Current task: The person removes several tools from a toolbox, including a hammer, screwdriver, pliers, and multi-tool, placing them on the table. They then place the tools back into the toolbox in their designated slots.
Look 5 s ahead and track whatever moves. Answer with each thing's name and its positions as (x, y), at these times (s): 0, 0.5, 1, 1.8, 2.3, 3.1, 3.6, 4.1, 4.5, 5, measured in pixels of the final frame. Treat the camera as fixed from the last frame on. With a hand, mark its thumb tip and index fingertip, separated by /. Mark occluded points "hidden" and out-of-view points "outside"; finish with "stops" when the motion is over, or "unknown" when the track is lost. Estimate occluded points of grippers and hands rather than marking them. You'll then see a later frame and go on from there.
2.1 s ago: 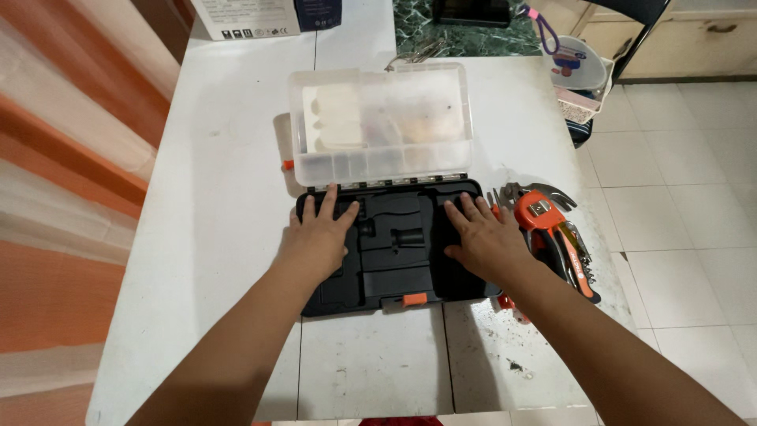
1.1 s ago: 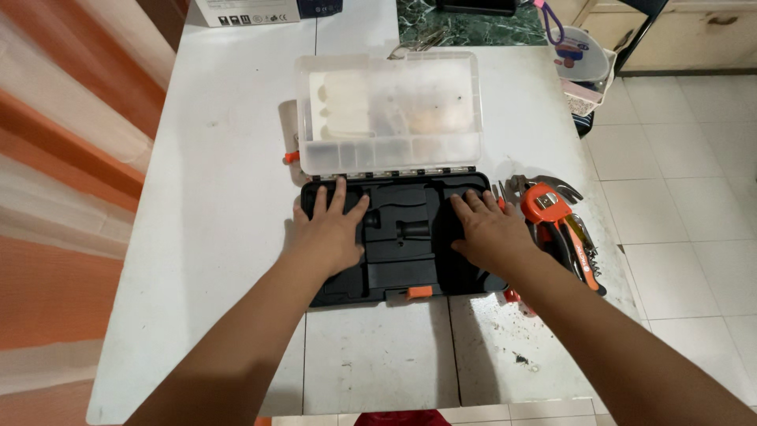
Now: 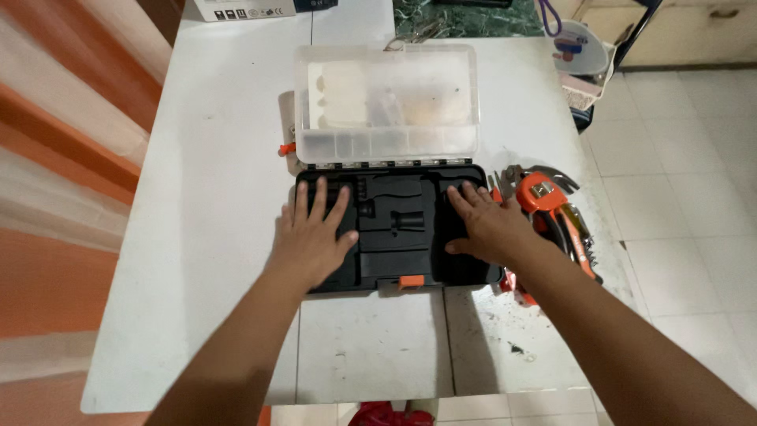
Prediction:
orange spirit level: (502, 239) (502, 239) (502, 239) (502, 239) (502, 239) (502, 239) (502, 239) (503, 236) (504, 235) (509, 215)
left hand: (357, 231)/(345, 187) (368, 255)/(348, 215) (369, 256)/(348, 215) (404, 261)/(393, 227) (402, 261)/(395, 228) (411, 259)/(400, 230) (421, 259)/(402, 231) (421, 261)/(403, 232) (421, 262)/(403, 233) (355, 240)/(371, 209)
right hand: (450, 251)/(453, 187) (442, 248)/(453, 190) (443, 249)/(454, 192) (414, 266)/(433, 233) (422, 270)/(433, 237) (480, 237)/(482, 215) (496, 250)/(506, 234) (500, 256)/(502, 247) (503, 254)/(510, 242) (515, 231)/(518, 211)

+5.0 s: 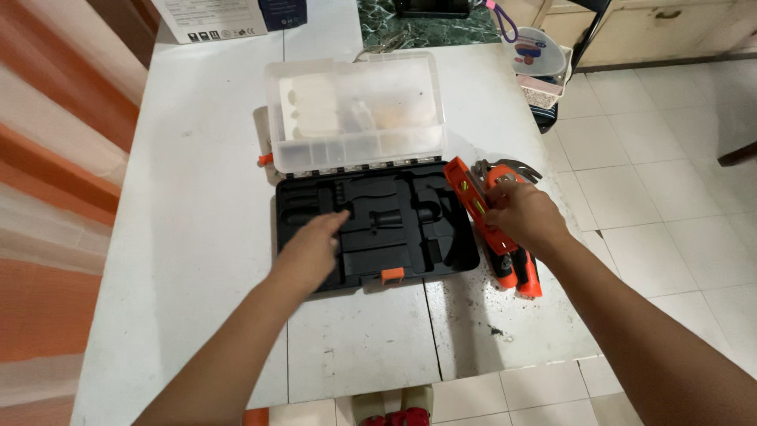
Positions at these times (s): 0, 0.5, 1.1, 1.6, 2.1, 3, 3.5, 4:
orange spirit level: (479, 206) (465, 211) (483, 207) (486, 213) (478, 213) (397, 169) (367, 184) (377, 230)
left hand: (334, 240)/(348, 209) (292, 245)/(320, 208) (297, 238)/(323, 207) (441, 232)/(443, 209) (472, 217)/(483, 213) (394, 172)/(390, 170) (320, 182)/(293, 154) (335, 252)/(339, 226)
right hand: (486, 221)/(488, 202) (477, 217)/(472, 202) (489, 215)/(489, 200) (491, 221)/(494, 212) (487, 225)/(483, 215) (424, 198)/(418, 178) (411, 208)/(395, 175) (420, 238)/(400, 211)

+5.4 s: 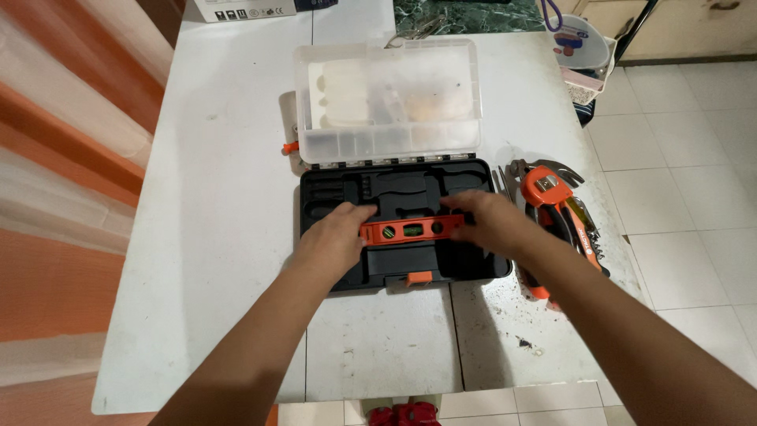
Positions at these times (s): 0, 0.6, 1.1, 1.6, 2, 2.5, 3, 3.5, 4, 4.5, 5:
orange spirit level: (412, 231) (409, 229) (401, 209) (401, 203) (403, 208) (400, 230) (403, 226) (407, 231) (415, 229) (416, 226) (413, 231)
left hand: (359, 241)/(370, 211) (321, 215)/(331, 202) (346, 221)/(354, 200) (360, 225)/(359, 203) (358, 223)/(360, 203) (354, 245)/(359, 220) (353, 247)/(360, 218) (358, 249)/(369, 218) (357, 239)/(392, 212) (363, 238)/(394, 217) (381, 244)/(382, 215)
right hand: (454, 233)/(443, 200) (448, 237)/(444, 208) (444, 231)/(438, 204) (444, 207)/(436, 182) (446, 221)/(438, 192) (442, 241)/(434, 212) (443, 230)/(438, 202) (545, 201)/(544, 190) (533, 200)/(538, 188) (566, 197)/(559, 191) (496, 220)/(492, 205)

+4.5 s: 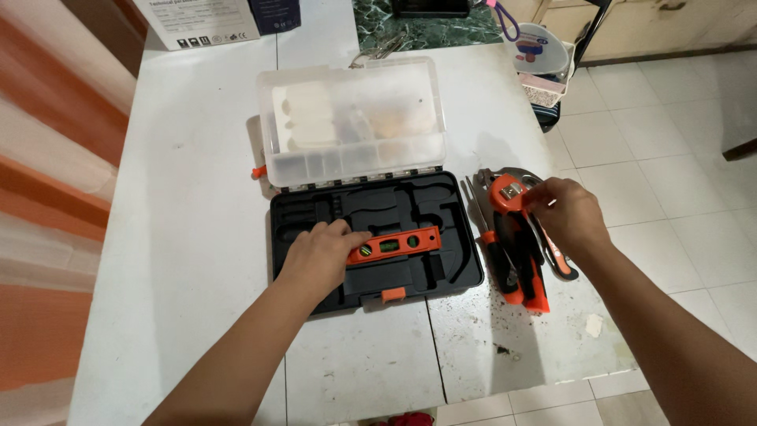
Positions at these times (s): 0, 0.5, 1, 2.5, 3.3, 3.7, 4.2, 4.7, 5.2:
orange spirit level: (389, 245) (386, 250) (375, 250) (374, 201) (388, 274) (394, 279) (392, 281) (390, 282) (396, 279)
left hand: (335, 261)/(367, 237) (354, 265)/(354, 236) (332, 273)/(341, 238) (342, 221)/(334, 192) (352, 308)/(342, 276) (354, 306)/(354, 281) (353, 309)/(353, 277) (346, 307)/(348, 280) (344, 295)/(349, 270)
right hand: (534, 206)/(527, 200) (467, 233)/(463, 219) (422, 263)/(421, 236) (416, 212)/(420, 190) (440, 286)/(436, 252) (447, 290)/(442, 258) (454, 285)/(447, 254) (445, 287)/(445, 263) (460, 250)/(459, 240)

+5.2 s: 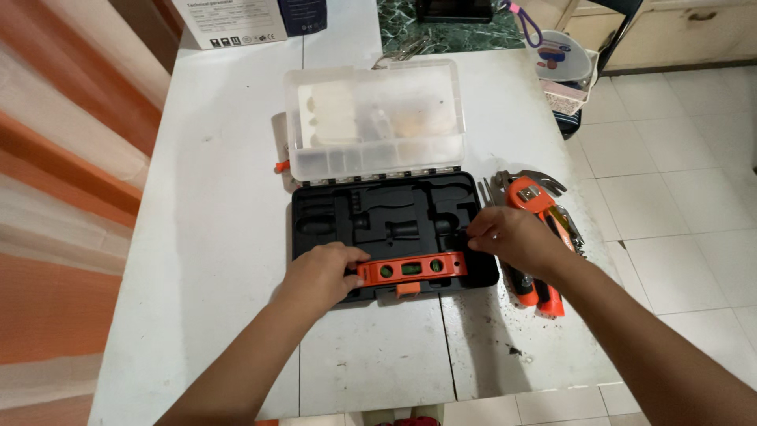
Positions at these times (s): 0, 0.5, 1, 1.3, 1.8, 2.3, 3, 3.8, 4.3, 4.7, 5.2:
orange spirit level: (410, 269) (431, 266) (434, 268) (423, 268) (411, 232) (404, 238) stops
orange tape measure: (530, 196) (530, 196) (530, 196) (530, 196) (530, 196) (530, 196) (528, 195) (526, 193) (403, 214) (334, 267) (332, 275)
left hand: (359, 282)/(365, 259) (377, 281)/(383, 261) (376, 283)/(386, 261) (386, 285)/(380, 263) (376, 256)/(368, 238) (371, 258)/(378, 232) (363, 230)/(374, 215) (378, 219)/(384, 207) (334, 235)/(341, 212) (303, 261)/(313, 239) (316, 280)/(322, 250)
right hand: (474, 245)/(474, 235) (520, 224)/(518, 216) (489, 283)/(479, 251) (476, 279)/(463, 246) (473, 243)/(467, 213) (482, 223)/(477, 209) (510, 213)/(488, 199) (511, 217)/(533, 182) (407, 245)/(399, 193) (356, 298)/(326, 249) (345, 299)/(329, 250)

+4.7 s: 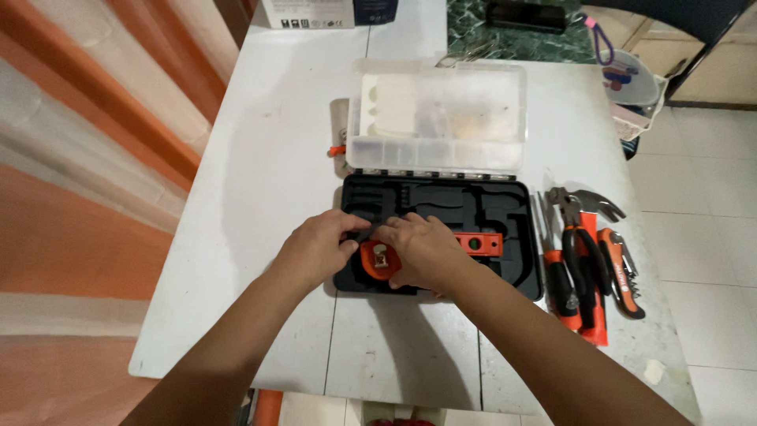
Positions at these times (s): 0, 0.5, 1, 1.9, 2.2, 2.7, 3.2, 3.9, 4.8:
orange tape measure: (381, 257) (378, 265) (379, 264) (385, 263) (388, 263) (388, 260) (384, 255) (386, 263) (367, 265)
left hand: (354, 246)/(365, 227) (363, 267)/(371, 239) (385, 288)/(377, 247) (383, 288)/(385, 242) (383, 290)/(390, 239) (391, 286)/(389, 229) (370, 229)/(372, 244) (345, 252)/(350, 238) (362, 287)/(361, 243)
right hand: (398, 291)/(375, 238) (388, 290)/(377, 240) (403, 282)/(396, 244) (408, 275)/(402, 240) (405, 253)/(403, 242) (410, 245)/(401, 237) (416, 254)/(408, 244) (402, 296)/(389, 240) (379, 296)/(386, 254)

